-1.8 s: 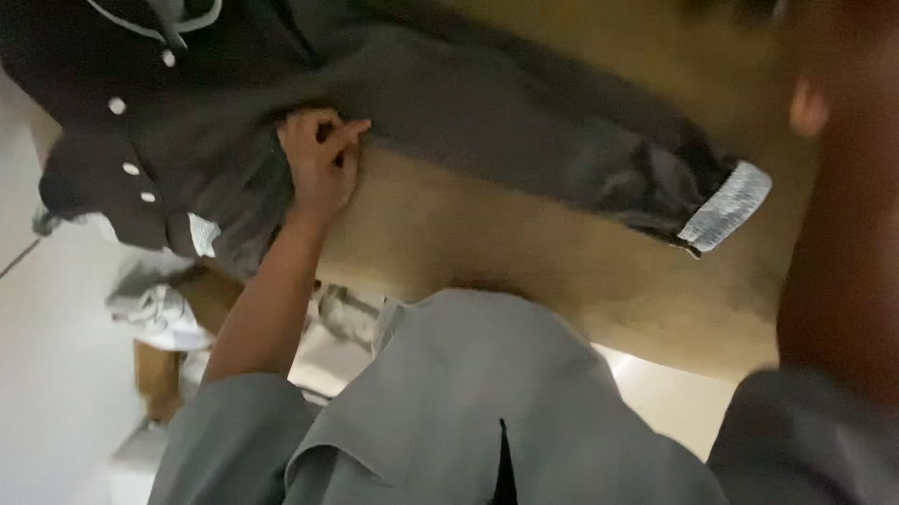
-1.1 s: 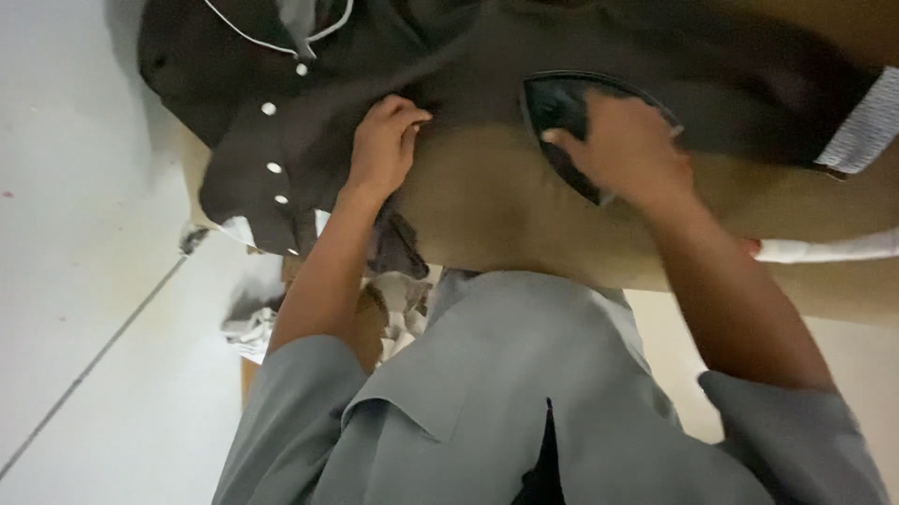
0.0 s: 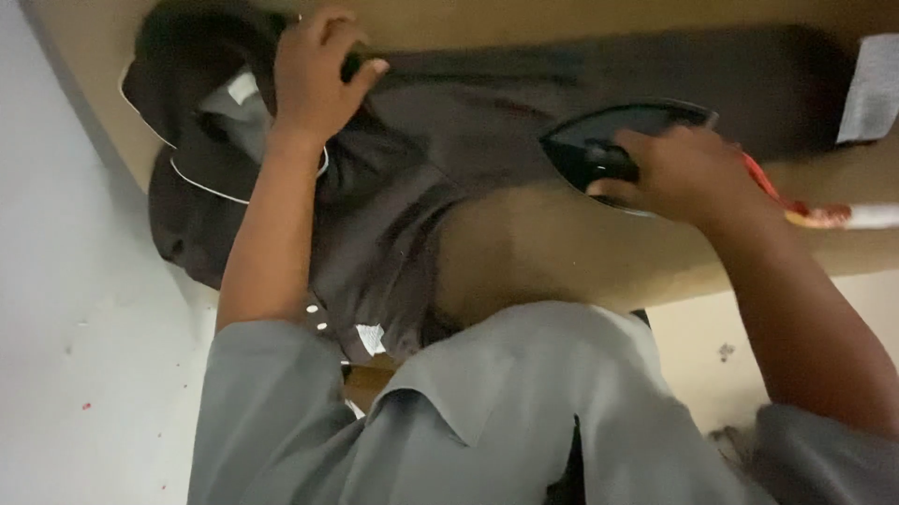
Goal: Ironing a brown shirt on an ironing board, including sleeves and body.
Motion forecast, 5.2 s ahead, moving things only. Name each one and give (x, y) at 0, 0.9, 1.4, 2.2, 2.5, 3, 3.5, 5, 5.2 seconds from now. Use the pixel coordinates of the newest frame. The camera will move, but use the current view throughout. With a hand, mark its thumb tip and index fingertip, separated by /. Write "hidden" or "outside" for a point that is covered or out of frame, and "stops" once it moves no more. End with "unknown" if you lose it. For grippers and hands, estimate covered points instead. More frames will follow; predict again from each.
brown shirt with white trim: (358, 175) (342, 180) (306, 206) (306, 206) (498, 155) (500, 154) (481, 154) (421, 190) (363, 229)
black steam iron with hose: (625, 154) (604, 129) (577, 206) outside outside outside outside (796, 120) (714, 155)
left hand: (382, 60)/(362, 38) (317, 128)/(300, 108) (597, 186)/(571, 172) (801, 35)/(796, 30) (798, 38)/(793, 22) (705, 53)/(699, 53) (668, 82)/(666, 72) (589, 207)/(564, 204) (447, 101)/(463, 76)
right hand: (594, 192)/(632, 160) (560, 122)/(606, 107) (524, 211)/(526, 207) (839, 175)/(861, 131) (830, 178)/(850, 142) (834, 169)/(851, 130) (832, 167)/(864, 126) (703, 188)/(736, 148) (652, 192)/(690, 154)

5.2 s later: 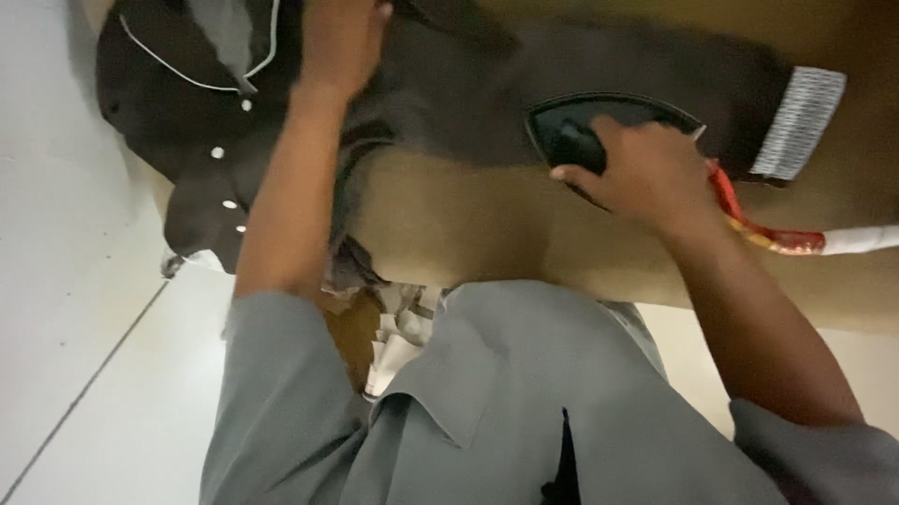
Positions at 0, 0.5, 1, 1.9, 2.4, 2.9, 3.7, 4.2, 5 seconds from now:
brown shirt with white trim: (260, 119) (301, 81) (260, 56) (299, 102) (312, 95) (293, 104) (262, 138) (424, 161) (866, 169)
black steam iron with hose: (612, 143) (516, 52) (526, 65) (542, 87) outside (628, 25) outside hidden hidden
left hand: (390, 24)/(408, 2) outside (379, 134)/(373, 96) (368, 173)/(355, 166) (364, 175)/(336, 168) (370, 171)/(344, 167) (379, 181)/(374, 166) (499, 276)/(508, 235) (355, 107)/(351, 87)
right hand: (560, 172)/(610, 147) (471, 106)/(515, 74) unknown

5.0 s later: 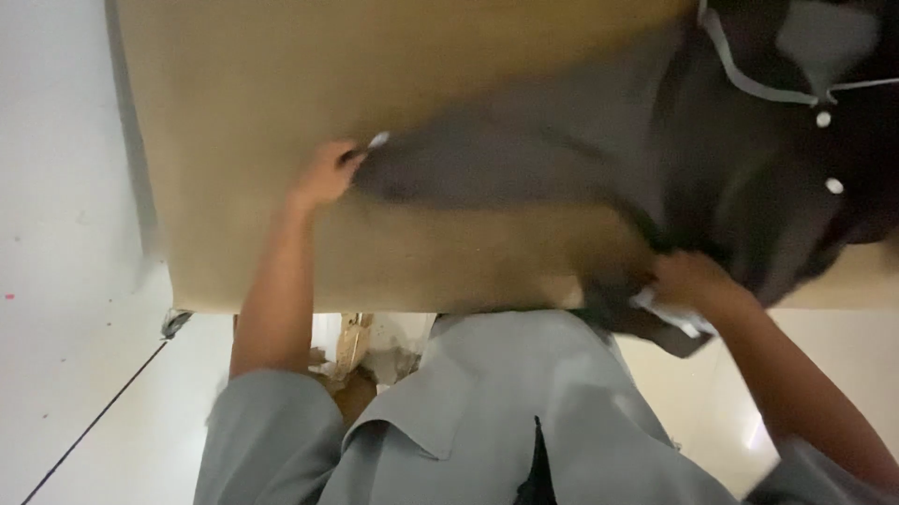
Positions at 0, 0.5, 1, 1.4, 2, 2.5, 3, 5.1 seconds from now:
brown shirt with white trim: (759, 140) (663, 183) (559, 89) (542, 113) (540, 136) (552, 156) (553, 150) (553, 122)
left hand: (358, 157)/(353, 146) (350, 260)/(354, 220) (275, 185)/(273, 180) (327, 186)/(271, 147) (312, 207)/(259, 167) (292, 203)/(239, 178) (302, 219)/(255, 172) (356, 189)/(302, 147)
right hand: (654, 299)/(661, 292) (651, 139)/(645, 104) (614, 7)/outside (586, 64)/(605, 22) (503, 116)/(528, 72) (544, 134)/(566, 89) (576, 122)/(574, 92) (522, 202)/(561, 173)

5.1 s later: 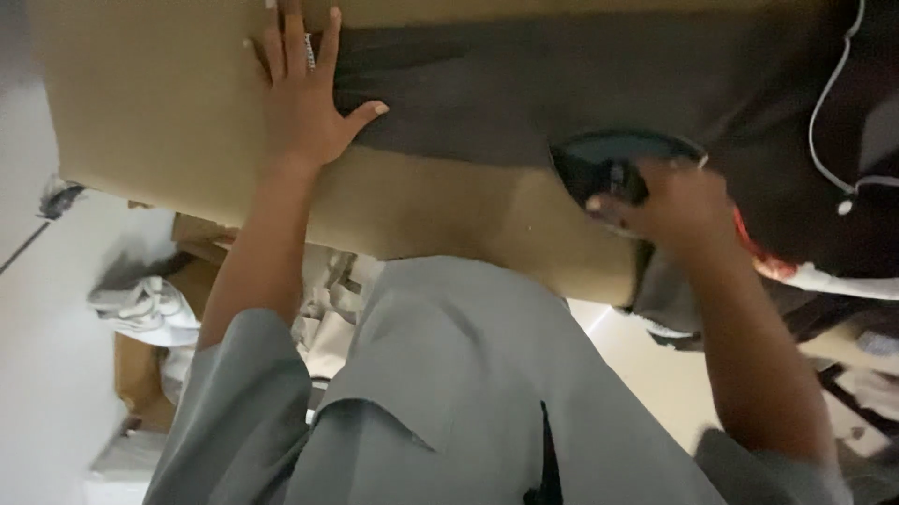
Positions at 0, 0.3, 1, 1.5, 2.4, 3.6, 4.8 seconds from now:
brown shirt with white trim: (780, 154) (780, 154) (780, 154) (780, 154) (780, 154) (780, 154) (845, 189)
black steam iron with hose: (625, 175) (588, 151) (479, 78) (331, 63) (320, 25) (407, 145) hidden
left hand: (387, 97)/(330, 10) (333, 121)/(290, 48) (300, 168)/(285, 131) (320, 185)/(302, 152) (258, 160)/(271, 160) (304, 170)/(332, 134) (509, 28)/(504, 24)

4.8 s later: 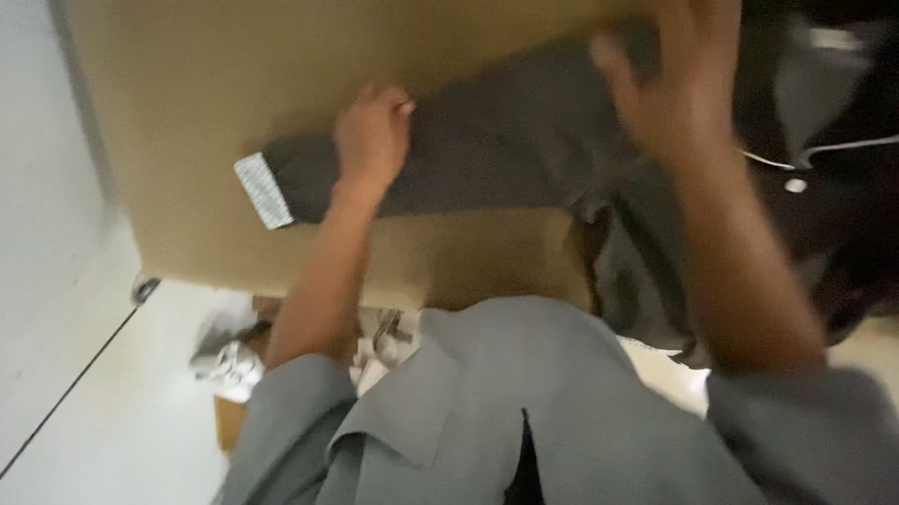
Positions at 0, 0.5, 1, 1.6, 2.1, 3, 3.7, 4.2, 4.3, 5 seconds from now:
brown shirt with white trim: (674, 182) (454, 218) (431, 211) (477, 239) (475, 248) (460, 287) (475, 250) (475, 235) (478, 230) (473, 222)
left hand: (403, 104)/(400, 103) (108, 158)/(97, 157) (342, 269)/(307, 259) (337, 296)/(306, 291) (310, 153)/(304, 138) (359, 182)/(356, 146) (320, 160)/(309, 138) (324, 152)/(309, 129) (316, 135)/(306, 120) (478, 121)/(479, 80)
right hand: (622, 93)/(657, 44) (676, 239)/(769, 236) (793, 131)/(810, 129) (656, 298)/(666, 296) (729, 151)/(736, 141) (551, 179)/(572, 142) (671, 134)/(678, 128) (627, 148)/(648, 126) (634, 126)/(650, 112) (608, 89)/(637, 75)

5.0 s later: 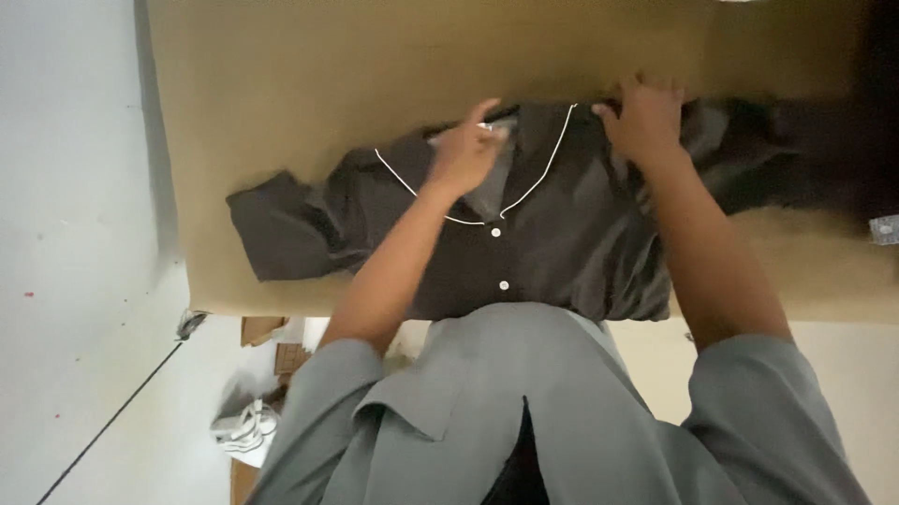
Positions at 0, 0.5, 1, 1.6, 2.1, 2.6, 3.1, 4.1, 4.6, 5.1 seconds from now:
brown shirt with white trim: (499, 233) (504, 230) (507, 231) (518, 224) (496, 224) (496, 224) (496, 224) (504, 229) (503, 226) (493, 231)
black steam iron with hose: outside outside outside outside outside outside (566, 135) (555, 164) (592, 162) (629, 160)
left hand: (498, 135)/(495, 106) (533, 111)/(528, 101) (528, 115)/(523, 91) (536, 99)/(522, 89) (551, 206)/(540, 158) (561, 200)/(546, 151) (465, 216)/(465, 201) (279, 198)/(273, 195) (389, 159)/(381, 143) (346, 176)/(337, 174)
right hand: (600, 105)/(622, 93) (610, 111)/(608, 115) (603, 121)/(614, 114) (606, 92)/(615, 79) (553, 122)/(572, 67) outside (523, 133)/(563, 120) (524, 154)/(566, 149) unknown

